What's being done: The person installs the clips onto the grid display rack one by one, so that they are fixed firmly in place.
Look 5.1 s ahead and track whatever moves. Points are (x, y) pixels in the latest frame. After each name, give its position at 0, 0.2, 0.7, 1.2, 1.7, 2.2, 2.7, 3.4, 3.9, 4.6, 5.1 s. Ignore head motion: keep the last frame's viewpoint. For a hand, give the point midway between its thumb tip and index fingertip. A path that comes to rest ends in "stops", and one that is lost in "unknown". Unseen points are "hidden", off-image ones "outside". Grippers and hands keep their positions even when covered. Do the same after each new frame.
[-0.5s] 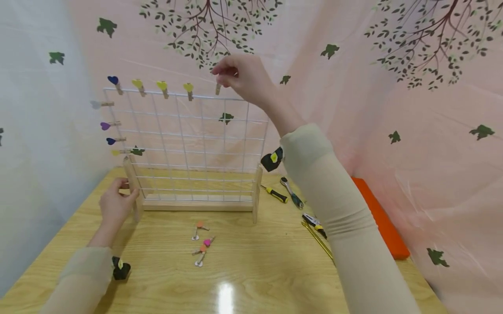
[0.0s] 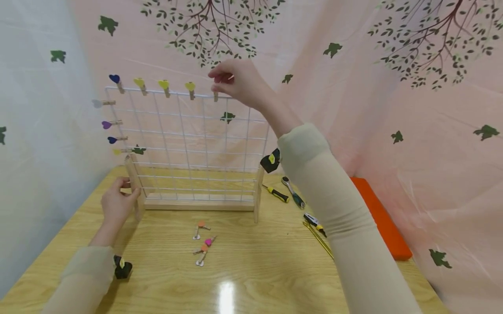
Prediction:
orange heart clip: (204, 227) (204, 227) (204, 227) (204, 227) (206, 225) (210, 210) (233, 141) (241, 92) stops
right hand: (212, 83) (214, 91) (208, 193) (201, 224) (204, 226) (208, 213) (232, 137) (241, 85) (240, 84) (232, 99) (207, 203)

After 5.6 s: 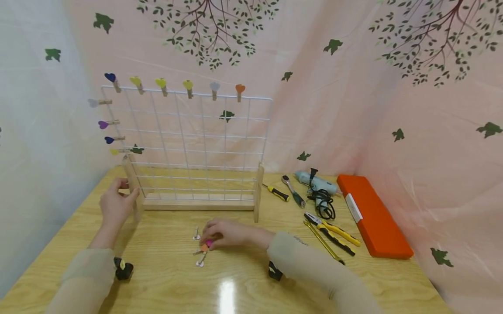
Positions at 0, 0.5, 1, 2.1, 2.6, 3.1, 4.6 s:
pink heart clip: (210, 242) (215, 237) (225, 206) (262, 89) (259, 95) stops
right hand: (206, 246) (213, 242) (224, 206) (261, 82) (257, 89) (239, 128) (198, 238)

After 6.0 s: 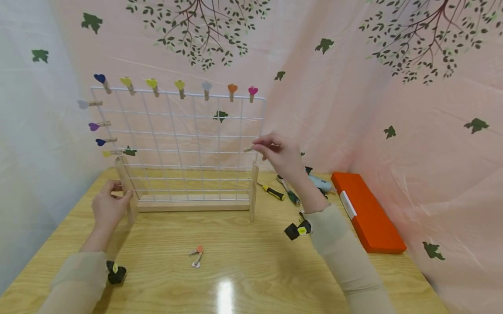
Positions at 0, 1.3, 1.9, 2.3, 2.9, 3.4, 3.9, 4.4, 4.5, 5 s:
white heart clip: (251, 148) (267, 114) stops
orange heart clip: (196, 250) (196, 250) (196, 250) (196, 250) (195, 252) (200, 249) (221, 228) (252, 185) (258, 176) (271, 140)
right hand: (255, 146) (275, 112) (232, 191) (207, 237) (196, 251) (201, 247) (218, 228) (253, 186) (261, 176) (274, 140)

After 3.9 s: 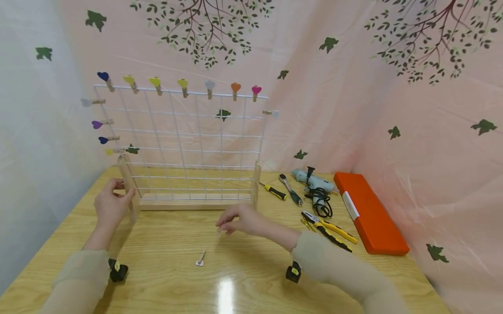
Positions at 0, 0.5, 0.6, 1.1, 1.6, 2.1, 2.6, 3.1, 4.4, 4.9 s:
orange heart clip: (222, 228) (255, 184) (260, 176) (274, 140) (268, 130) stops
white heart clip: (200, 260) (200, 260) (200, 260) (200, 260) (200, 260) (200, 260) (200, 260) (200, 260) (220, 246) (250, 208)
right hand: (220, 227) (256, 186) (263, 176) (278, 140) (270, 130) (272, 133) (237, 198) (203, 256) (221, 249) (254, 205)

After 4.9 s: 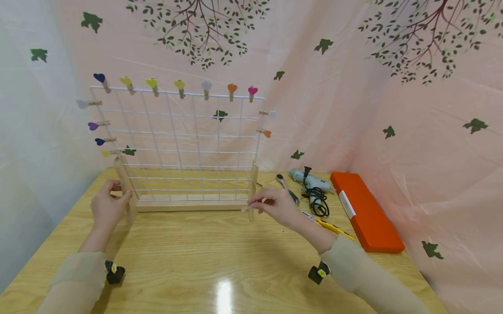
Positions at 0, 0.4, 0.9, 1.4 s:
white heart clip: (248, 208) (270, 170) (269, 148) (261, 146)
right hand: (251, 204) (274, 170) (272, 148) (264, 146)

